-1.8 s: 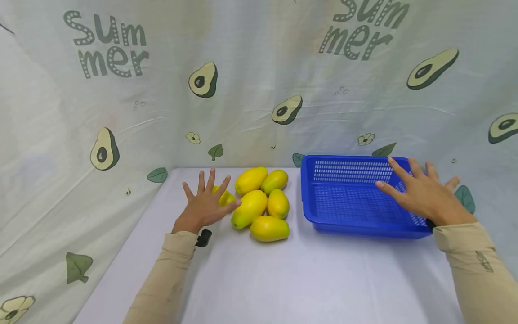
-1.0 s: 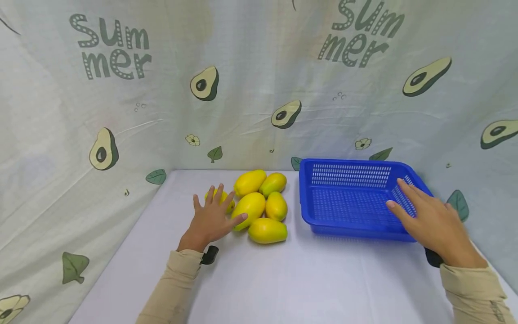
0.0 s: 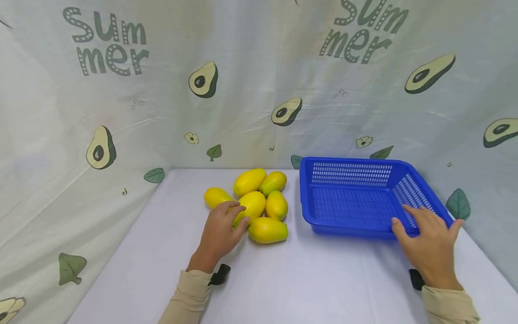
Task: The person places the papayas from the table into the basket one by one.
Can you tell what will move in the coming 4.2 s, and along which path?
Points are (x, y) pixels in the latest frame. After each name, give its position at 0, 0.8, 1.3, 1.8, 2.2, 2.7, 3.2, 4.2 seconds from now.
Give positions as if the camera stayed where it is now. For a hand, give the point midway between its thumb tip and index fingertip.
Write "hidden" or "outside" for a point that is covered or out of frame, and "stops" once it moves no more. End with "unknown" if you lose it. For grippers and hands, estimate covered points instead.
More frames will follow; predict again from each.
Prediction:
left hand: (246, 218) (258, 229) (267, 236) (268, 236) (271, 238) stops
right hand: (406, 216) (402, 224) stops

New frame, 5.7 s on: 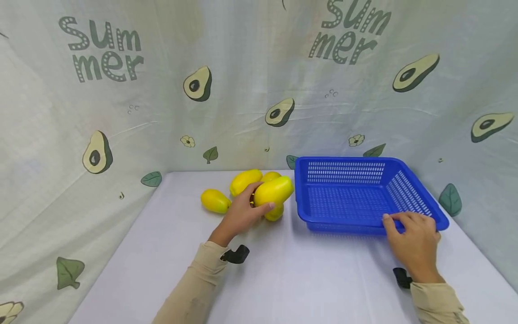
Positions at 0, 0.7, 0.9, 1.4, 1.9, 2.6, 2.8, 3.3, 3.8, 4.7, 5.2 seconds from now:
medium yellow papaya with green tip: (273, 193) (302, 184) (307, 183) (324, 173) (336, 173) (346, 169) (334, 199) stops
left hand: (270, 194) (301, 185) (307, 183) (325, 174) (337, 175) (348, 169) (345, 161) (328, 165) (318, 165) (281, 180) (258, 191)

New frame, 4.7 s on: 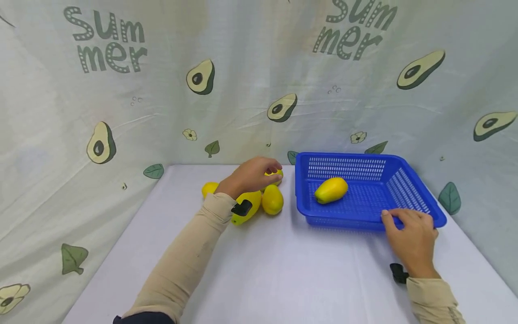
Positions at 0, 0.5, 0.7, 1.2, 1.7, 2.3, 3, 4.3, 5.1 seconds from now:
large yellow papaya with green tip: (247, 206) (247, 206) (247, 206) (247, 206) (247, 206) (246, 202) (246, 203) (244, 195) (250, 185)
left hand: (283, 175) (260, 185) (255, 189) (254, 197) (246, 202) (252, 204) (250, 207) (244, 196) (250, 190)

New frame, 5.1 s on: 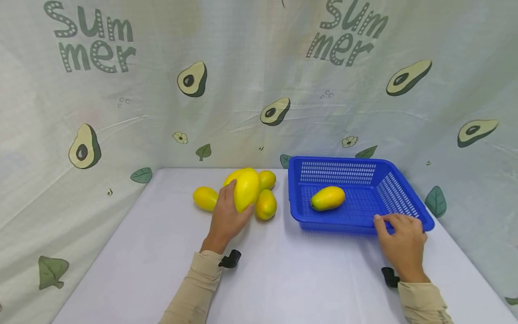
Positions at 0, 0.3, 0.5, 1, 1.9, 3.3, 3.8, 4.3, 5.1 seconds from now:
large yellow papaya with green tip: (245, 191) (252, 188) (257, 186) (272, 179) (304, 173) (346, 176) (359, 180) (371, 178) (368, 199)
left hand: (243, 194) (249, 189) (254, 188) (268, 177) (299, 166) (347, 166) (359, 171) (371, 168) (360, 177)

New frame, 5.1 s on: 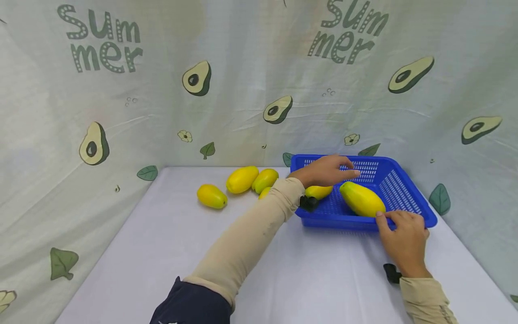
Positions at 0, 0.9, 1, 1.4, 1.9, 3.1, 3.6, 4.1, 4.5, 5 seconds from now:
left hand: (362, 173) (314, 159) (308, 157) (296, 160) (284, 165) (248, 176) (235, 175) (237, 172) (240, 171) (245, 173)

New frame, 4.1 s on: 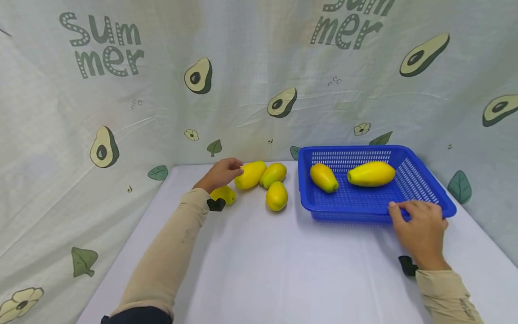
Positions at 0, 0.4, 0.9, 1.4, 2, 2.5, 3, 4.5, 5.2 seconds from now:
long yellow papaya: (250, 176) (250, 176) (250, 176) (252, 175) (253, 175) (252, 174) (251, 173) (259, 162) (267, 158)
left hand: (243, 169) (246, 167) (252, 169) (254, 172) (254, 173) (253, 174) (253, 172) (258, 159) (266, 155)

